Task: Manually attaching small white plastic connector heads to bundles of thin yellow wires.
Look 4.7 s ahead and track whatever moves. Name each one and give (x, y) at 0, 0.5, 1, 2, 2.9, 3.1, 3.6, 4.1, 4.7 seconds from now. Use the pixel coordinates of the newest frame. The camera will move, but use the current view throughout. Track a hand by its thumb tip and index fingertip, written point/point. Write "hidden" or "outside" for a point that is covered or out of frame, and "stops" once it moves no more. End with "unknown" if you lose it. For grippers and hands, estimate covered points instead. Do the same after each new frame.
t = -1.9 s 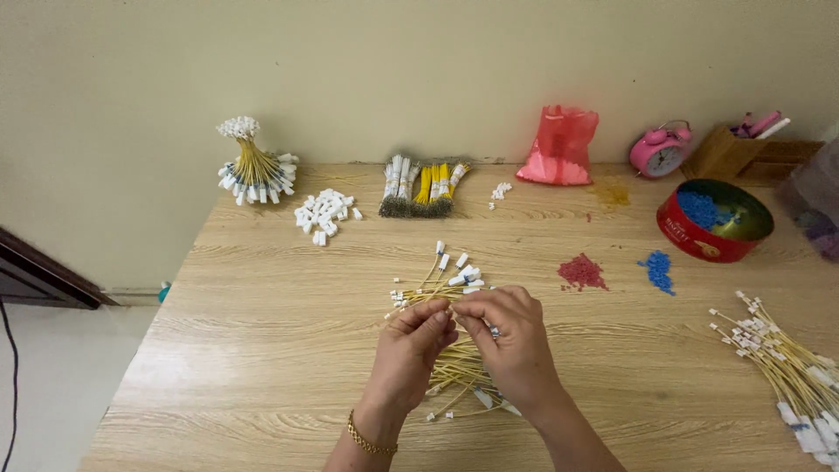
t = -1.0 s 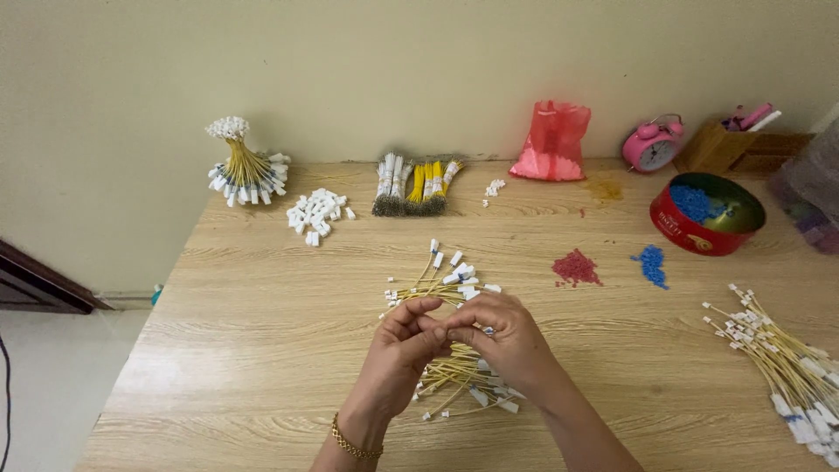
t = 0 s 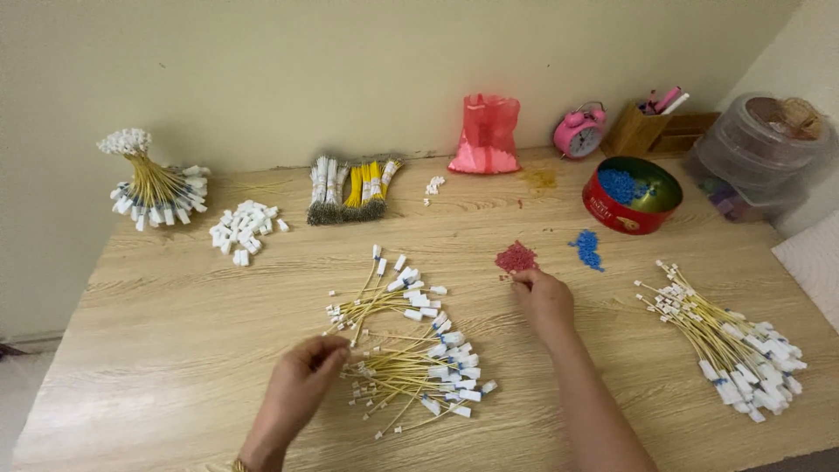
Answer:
yellow wire with white connectors: (371, 274) (371, 274) (359, 283) (363, 302) (391, 334) (394, 338) (398, 340) (395, 345) hidden
left hand: (342, 354)/(346, 347) (334, 299)/(327, 289) (335, 308)/(326, 306) (327, 315)/(323, 310) (373, 338)/(372, 320) (374, 341)/(373, 323) (375, 342)/(375, 324) (371, 350)/(370, 323) (322, 332)/(320, 325)
right hand: (513, 284)/(515, 279) (498, 279)/(506, 280) (509, 280)/(506, 278) (467, 304)/(459, 295) (387, 342)/(386, 331) (387, 346)/(382, 338) (389, 349)/(388, 342) (389, 351)/(381, 346) (495, 279)/(500, 272)

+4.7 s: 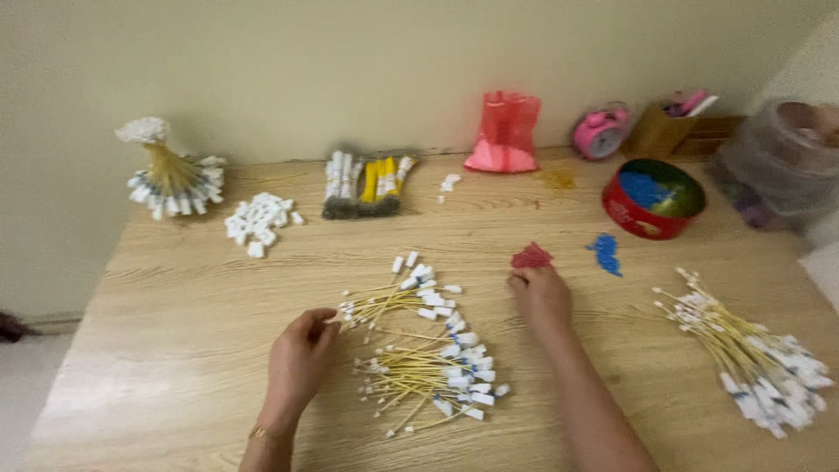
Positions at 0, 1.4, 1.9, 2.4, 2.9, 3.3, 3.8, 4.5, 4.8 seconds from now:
yellow wire with white connectors: hidden (387, 315) (398, 333) (403, 338) (402, 342) (405, 341) hidden hidden hidden
left hand: (336, 325)/(334, 317) (359, 320)/(364, 307) (376, 332)/(378, 315) (383, 336)/(380, 314) (386, 338)/(390, 317) (386, 342)/(385, 312) (382, 353)/(387, 346) (340, 300)/(338, 292) (369, 311)/(360, 298)
right hand: (510, 279)/(516, 273) (414, 332)/(406, 321) (397, 342)/(391, 330) (396, 345)/(393, 336) (398, 350)/(391, 339) (404, 346)/(396, 341) (474, 314)/(472, 309) (517, 284)/(527, 285) (518, 283)/(529, 284)

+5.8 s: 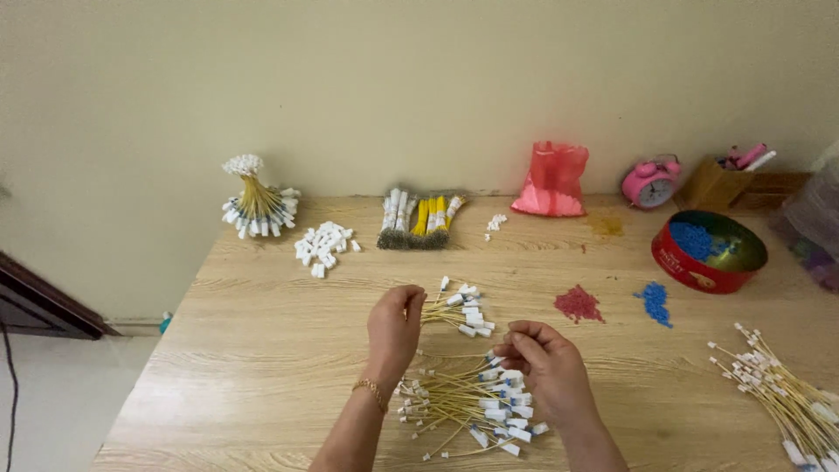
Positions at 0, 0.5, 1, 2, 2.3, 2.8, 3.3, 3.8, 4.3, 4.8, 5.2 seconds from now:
yellow wire with white connectors: (439, 309) (424, 348) (438, 375) (445, 370) (450, 371) hidden hidden hidden hidden hidden hidden
yellow wire with white connectors: hidden hidden hidden hidden hidden hidden hidden (443, 310) (441, 331) (442, 358) (452, 369)
left hand: (422, 295)/(419, 293) (410, 331)/(415, 336) (420, 360)/(420, 353) (423, 367)/(424, 358) (417, 370)/(421, 360) (412, 324)/(412, 321) (415, 318)/(410, 314) (419, 308)/(415, 303) (405, 337)/(412, 329) (422, 361)/(419, 345) (433, 370)/(429, 348)
right hand: (518, 335)/(510, 330) (445, 359)/(440, 350) (440, 383)/(441, 373) (436, 379)/(430, 371) (448, 376)/(442, 369) (589, 339)/(593, 332) (586, 335)/(583, 329) (556, 346)/(559, 341) (530, 328)/(527, 324) (451, 368)/(445, 358) (448, 375)/(445, 363)

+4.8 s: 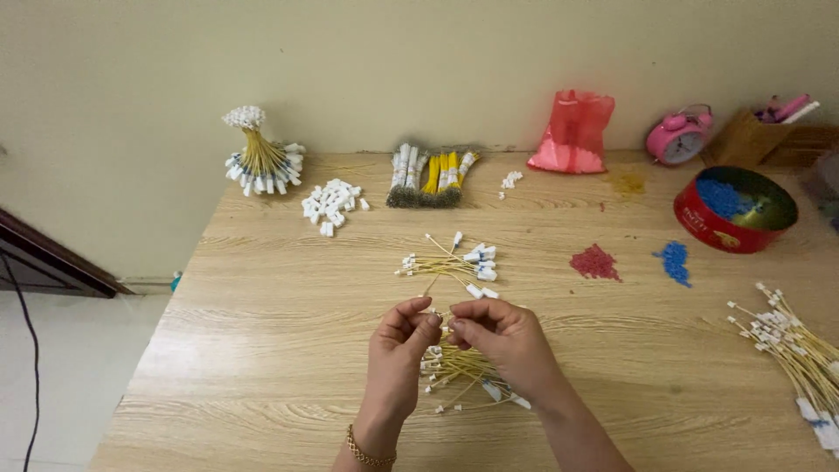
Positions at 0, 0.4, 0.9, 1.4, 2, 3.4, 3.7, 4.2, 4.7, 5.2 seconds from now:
yellow wire with white connectors: (452, 316) (463, 326) (465, 333) (463, 335) hidden hidden hidden hidden hidden hidden
yellow wire with white connectors: hidden hidden hidden hidden hidden (453, 314) (460, 326) (463, 333) stops
left hand: (432, 319)/(429, 303) (443, 327)/(439, 306) (446, 336)/(442, 310) (443, 339)/(440, 308) (404, 273)/(403, 264) (430, 315)/(433, 302) (434, 322)/(439, 313) (440, 328)/(437, 311) (436, 327)/(433, 313) (440, 332)/(435, 317)
right hand: (462, 325)/(455, 315) (459, 331)/(456, 319) (458, 339)/(457, 332) (461, 345)/(454, 340) (523, 310)/(518, 298) (467, 325)/(462, 314) (458, 327)/(457, 318) (456, 335)/(457, 329) stops

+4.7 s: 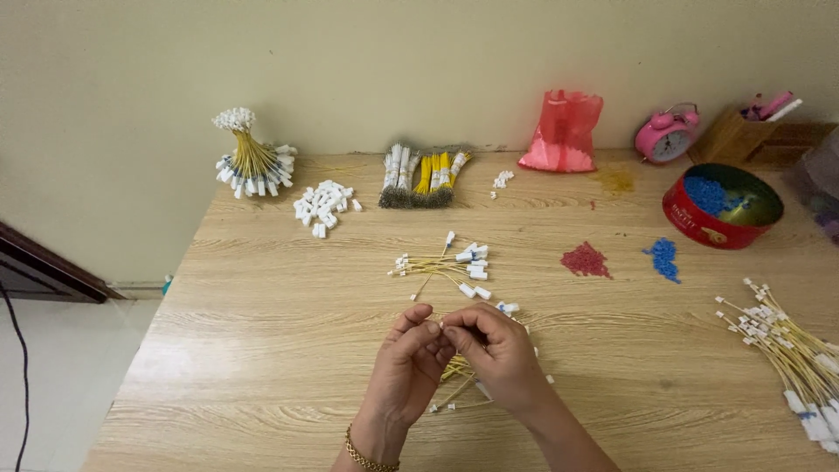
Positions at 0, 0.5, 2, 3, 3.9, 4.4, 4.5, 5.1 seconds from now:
yellow wire with white connectors: (456, 329) (458, 334) (453, 311) hidden hidden hidden hidden hidden
left hand: (429, 323)/(427, 310) (434, 328)/(428, 314) (398, 322)/(396, 313) (418, 313)/(416, 308) (414, 306)/(410, 297) (414, 293)/(410, 291) (414, 292)/(405, 285) (393, 273)/(391, 264)
right hand: (451, 332)/(448, 326) (453, 337)/(452, 330) (466, 314)/(463, 300) (538, 311)/(537, 301) (592, 286)/(589, 279) (575, 278)/(582, 280) (572, 275)/(580, 278) (589, 283)/(587, 277)

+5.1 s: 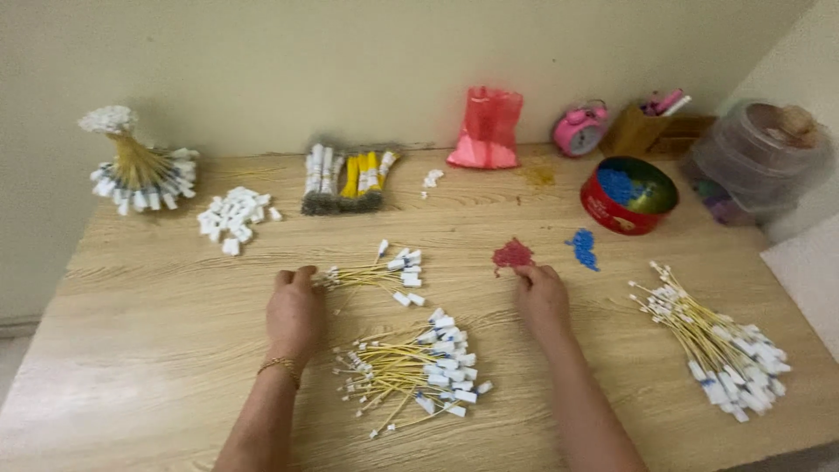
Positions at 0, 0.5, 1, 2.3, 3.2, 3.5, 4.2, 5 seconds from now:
left hand: (319, 286)/(317, 276) (330, 274)/(323, 269) (324, 291)/(323, 285) (350, 335)/(343, 316) (357, 329)/(350, 305) (363, 335)/(354, 303) (361, 337)/(355, 301) (336, 333)/(337, 327)
right hand: (522, 278)/(519, 271) (504, 277)/(511, 278) (525, 282)/(520, 274) (384, 332)/(378, 322) (376, 327)/(374, 317) (374, 340)/(373, 327) (380, 341)/(375, 335) (516, 282)/(514, 276)

